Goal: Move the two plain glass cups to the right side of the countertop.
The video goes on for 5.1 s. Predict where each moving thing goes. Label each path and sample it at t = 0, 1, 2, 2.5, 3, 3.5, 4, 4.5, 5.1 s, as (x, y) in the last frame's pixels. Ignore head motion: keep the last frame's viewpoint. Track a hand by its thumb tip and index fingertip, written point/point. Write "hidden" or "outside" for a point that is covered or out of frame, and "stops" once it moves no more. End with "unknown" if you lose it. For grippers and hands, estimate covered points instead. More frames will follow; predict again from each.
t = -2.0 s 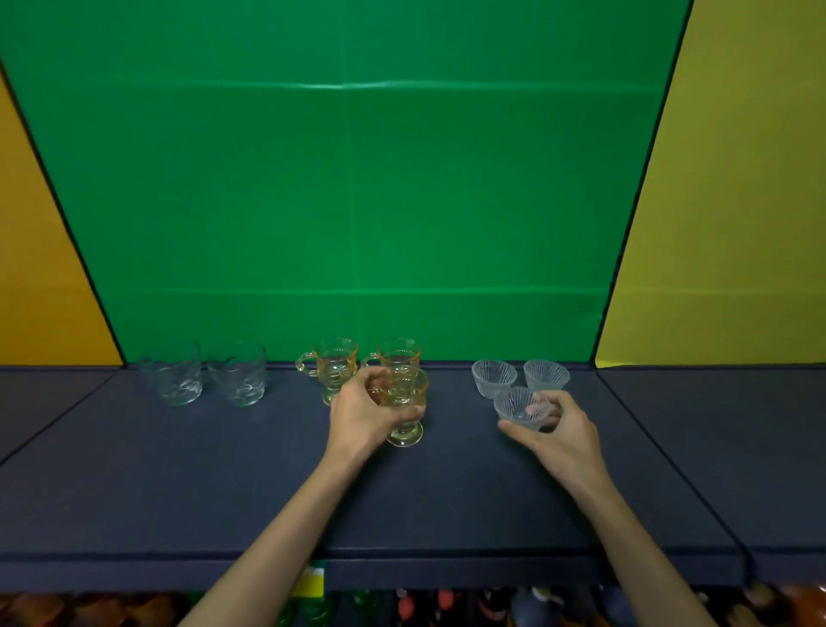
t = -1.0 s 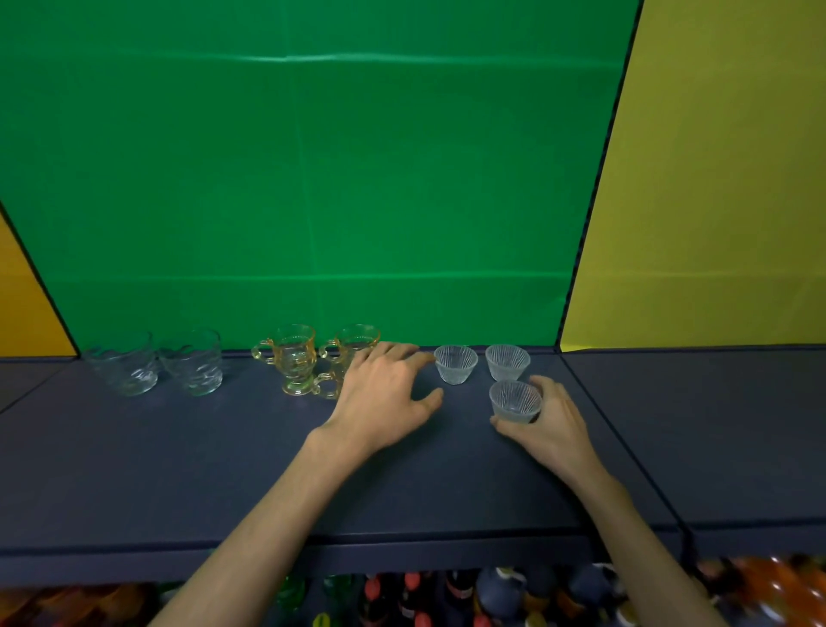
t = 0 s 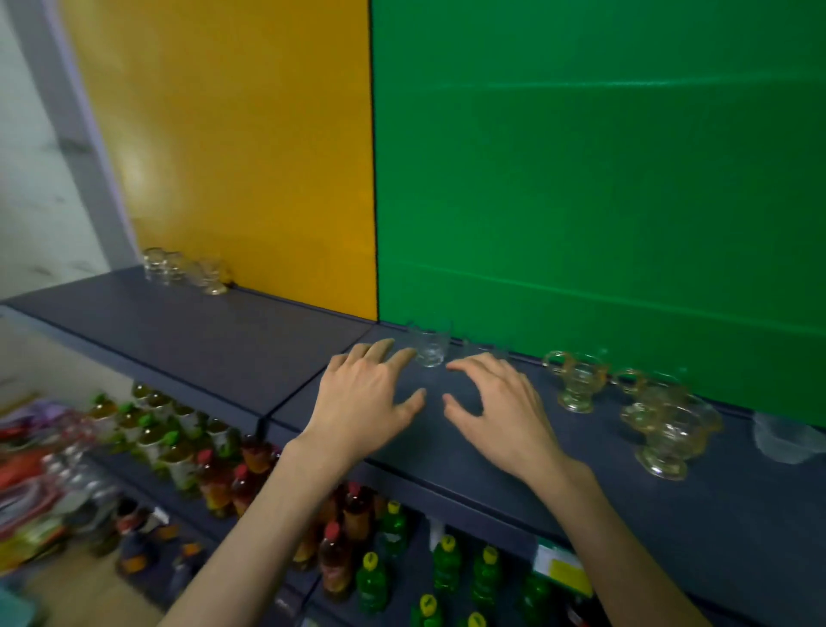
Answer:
plain clear glass cup: (154, 264) (154, 264) (154, 264) (157, 259) (117, 261) (95, 241) (92, 246) (101, 254) (99, 240)
plain clear glass cup: (173, 268) (173, 268) (173, 268) (173, 268) (173, 268) (173, 266) (161, 270) (152, 273) (140, 257)
left hand: (426, 385)/(416, 338) (86, 337)/(85, 308) (135, 270)/(140, 251) (158, 269)/(167, 249) (120, 274)/(124, 253) (102, 249)/(99, 231) (100, 250)/(99, 235) (106, 258)/(110, 242) (102, 246)/(113, 228)
right hand: (443, 392)/(447, 359) (125, 327)/(141, 309) (148, 273)/(164, 264) (150, 266)/(170, 254) (153, 266)/(188, 253) (156, 269)/(189, 261) (147, 271)/(177, 262) (126, 282)/(161, 276) (119, 260)/(156, 242)

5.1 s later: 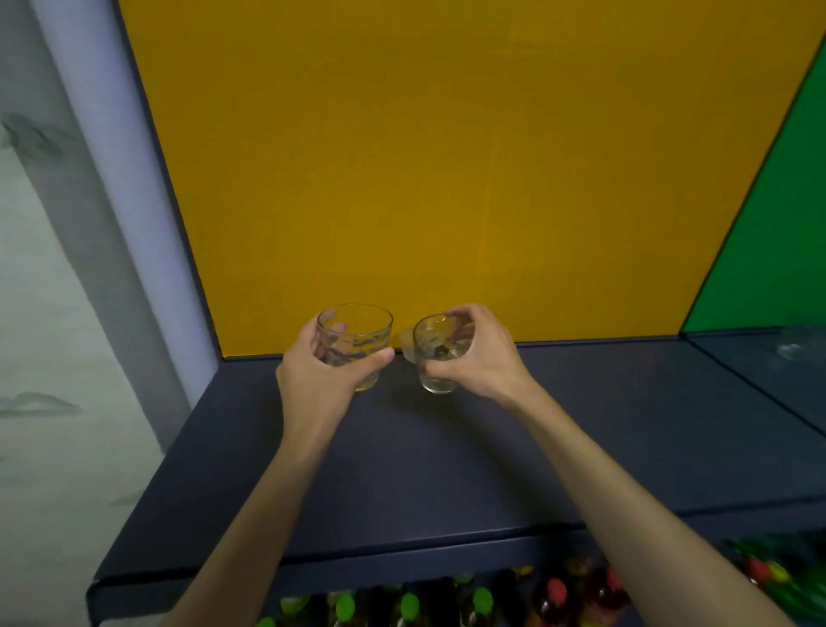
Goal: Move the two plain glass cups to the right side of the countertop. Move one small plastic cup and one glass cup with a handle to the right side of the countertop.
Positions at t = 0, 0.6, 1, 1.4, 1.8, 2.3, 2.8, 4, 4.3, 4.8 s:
plain clear glass cup: (354, 343) (606, 370) outside outside outside outside outside stops
plain clear glass cup: (441, 349) (706, 392) outside outside outside outside outside stops
left hand: (390, 350)/(340, 310) (655, 389)/(593, 334) outside outside outside outside outside outside/(806, 368) (774, 462)/(700, 408) (574, 448)/(515, 401)
right hand: (420, 366)/(445, 314) (679, 391)/(716, 346) outside outside outside outside outside outside (770, 431)/(731, 398) (598, 427)/(577, 398)

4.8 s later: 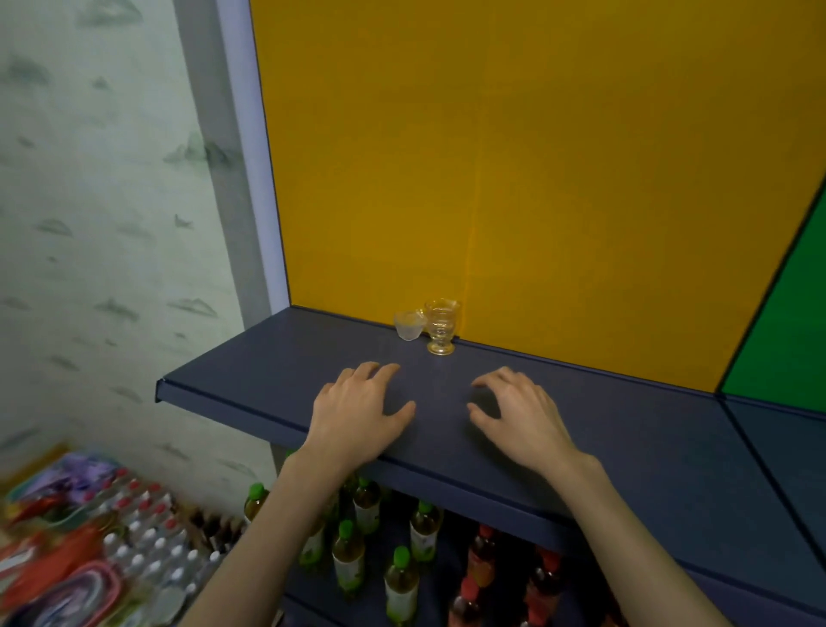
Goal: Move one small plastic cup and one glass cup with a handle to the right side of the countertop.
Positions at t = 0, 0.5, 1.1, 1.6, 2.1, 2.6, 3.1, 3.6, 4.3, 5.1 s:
small ribbed plastic cup: (409, 326) (409, 326) (411, 320) (384, 309) (435, 326) (629, 426) outside outside outside outside
amber glass cup with handle: (441, 326) (441, 326) (443, 325) (446, 332) (501, 355) (753, 506) outside hidden outside outside
left hand: (415, 396)/(397, 353) (403, 333)/(387, 301) (420, 332)/(407, 310) (391, 320)/(380, 298) (438, 341)/(435, 314) (646, 469)/(628, 408) outside outside outside outside
right hand: (467, 401)/(474, 380) (453, 335)/(465, 321) (426, 323)/(453, 312) (420, 323)/(450, 315) (466, 336)/(499, 331) (695, 467)/(764, 466) outside unknown

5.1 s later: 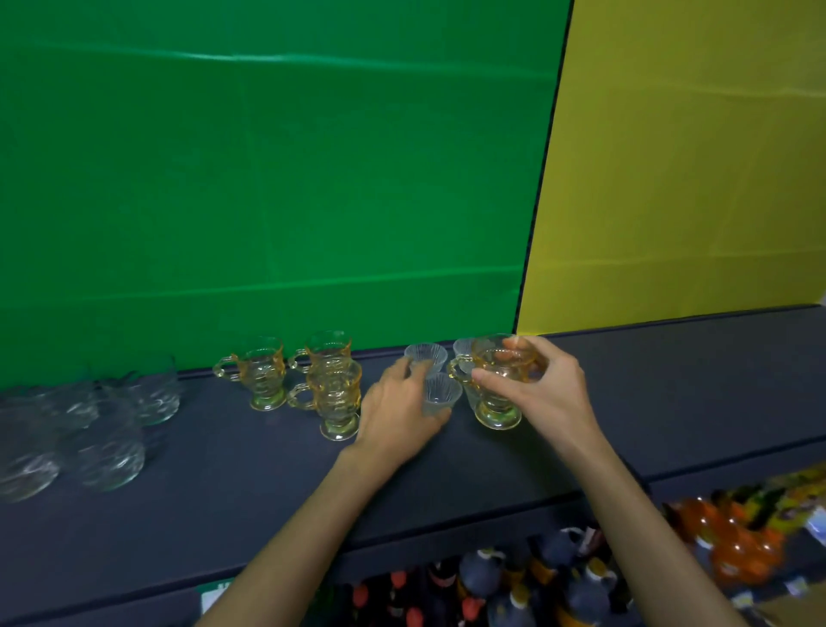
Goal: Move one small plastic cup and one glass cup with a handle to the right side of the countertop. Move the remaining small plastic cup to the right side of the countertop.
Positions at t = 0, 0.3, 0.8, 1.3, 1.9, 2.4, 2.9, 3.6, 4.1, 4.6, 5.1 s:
small ribbed plastic cup: (426, 357) (426, 357) (426, 357) (426, 357) (426, 357) (426, 357) (426, 357) (432, 355) (437, 347) (445, 383) (441, 398)
small ribbed plastic cup: (466, 349) (466, 349) (466, 349) (466, 349) (466, 349) (466, 349) (466, 349) (474, 349) (486, 343) (490, 381) (500, 393)
small ribbed plastic cup: (440, 392) (438, 396) (438, 396) (438, 396) (438, 396) (438, 396) (438, 396) (438, 396) (438, 396) (445, 399) (442, 410)
amber glass cup with handle: (501, 381) (452, 369) (259, 366) (251, 405) (245, 415) stops
left hand: (450, 405)/(427, 358) (385, 378)/(370, 333) (147, 399)/(145, 350) (102, 422)/(101, 372) (164, 402)/(158, 353) (329, 371)/(321, 325) (457, 351)/(435, 319) (452, 362)/(416, 342) (461, 353)/(421, 320) (465, 392)/(430, 359) (470, 419)/(432, 377)
right hand: (472, 374)/(498, 350) (417, 364)/(447, 335) (192, 365)/(254, 328) (196, 403)/(253, 366) (196, 404)/(249, 352) (364, 362)/(378, 334) (494, 346)/(496, 328) (464, 362)/(488, 348) (475, 355)/(491, 325) (477, 401)/(491, 362) (489, 419)/(497, 377)

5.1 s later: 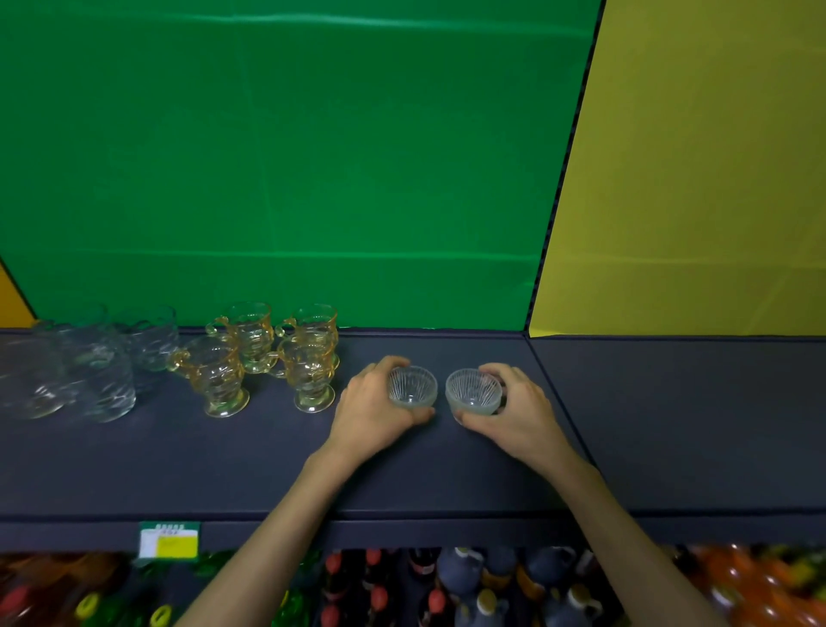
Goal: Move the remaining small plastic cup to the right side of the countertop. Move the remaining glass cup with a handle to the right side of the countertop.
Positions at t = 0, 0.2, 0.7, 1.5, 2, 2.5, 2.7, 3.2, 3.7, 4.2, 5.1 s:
small ribbed plastic cup: (474, 401) (479, 410) (484, 419) (477, 421) stops
small ribbed plastic cup: (412, 385) (411, 396) (413, 403) (426, 404) stops
small ribbed plastic cup: (474, 389) (479, 398) (484, 407) stops
small ribbed plastic cup: (412, 398) (411, 407) (413, 417) stops
amber glass cup with handle: (308, 372) (308, 372) (308, 372) (308, 372) (308, 372) (291, 383) (282, 393) (272, 409) (261, 412) stops
amber glass cup with handle: (315, 326) (315, 326) (315, 326) (315, 326) (315, 326) (315, 326) (315, 326) (315, 326) (315, 326) (308, 334) (316, 342)
amber glass cup with handle: (216, 375) (216, 375) (216, 375) (216, 375) (216, 375) (224, 381) (221, 394) (211, 412) (202, 413) stops
left hand: (435, 411)/(407, 362) (439, 424)/(401, 378) (445, 436)/(402, 386) (337, 363)/(309, 330) (240, 364)/(223, 330) (225, 386)/(219, 332) (222, 405)/(209, 347) (208, 426)/(194, 371) (194, 413)/(190, 356) (224, 331)/(217, 292) (249, 341)/(242, 305)
right hand: (456, 414)/(478, 372) (462, 428)/(482, 380) (468, 436)/(487, 381) (390, 361)/(400, 327) (284, 372)/(321, 330) (264, 381)/(310, 343) (252, 391)/(302, 347) (237, 405)/(297, 355) (217, 412)/(290, 363) (265, 328)/(301, 304) (275, 341)/(315, 307)

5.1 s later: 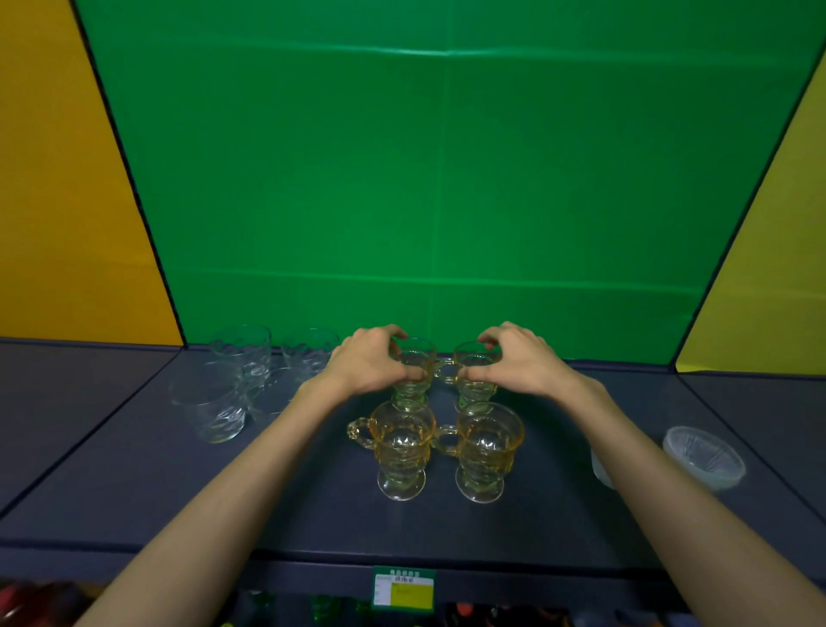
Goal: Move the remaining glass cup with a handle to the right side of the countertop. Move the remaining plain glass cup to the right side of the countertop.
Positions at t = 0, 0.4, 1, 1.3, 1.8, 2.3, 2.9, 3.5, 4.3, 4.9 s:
amber glass cup with handle: (412, 371) (409, 378) (409, 380) (408, 381) (402, 397) stops
amber glass cup with handle: (476, 372) (477, 379) (478, 382) (478, 383) (472, 389) stops
plain clear glass cup: (243, 353) (243, 353) (243, 353) (243, 353) (243, 353) (248, 348) (254, 342) (240, 328) (212, 365) (210, 388)
plain clear glass cup: (310, 349) (310, 349) (310, 349) (310, 349) (310, 349) (310, 349) (311, 349) (310, 343) (277, 369) (283, 389)
left hand: (427, 371)/(406, 332) (428, 378)/(404, 343) (426, 387)/(406, 350) (426, 388)/(405, 350) (425, 358)/(399, 325) (326, 336)/(304, 298) (261, 343)/(262, 310) (249, 335)/(247, 293) (222, 368)/(222, 316) (218, 404)/(215, 343)
right hand: (457, 372)/(480, 336) (455, 383)/(477, 344) (456, 389)/(483, 352) (456, 390)/(481, 354) (453, 369)/(472, 334) (381, 354)/(395, 316) (278, 348)/(318, 309) (264, 354)/(311, 305) (206, 386)/(275, 328) (225, 421)/(281, 349)

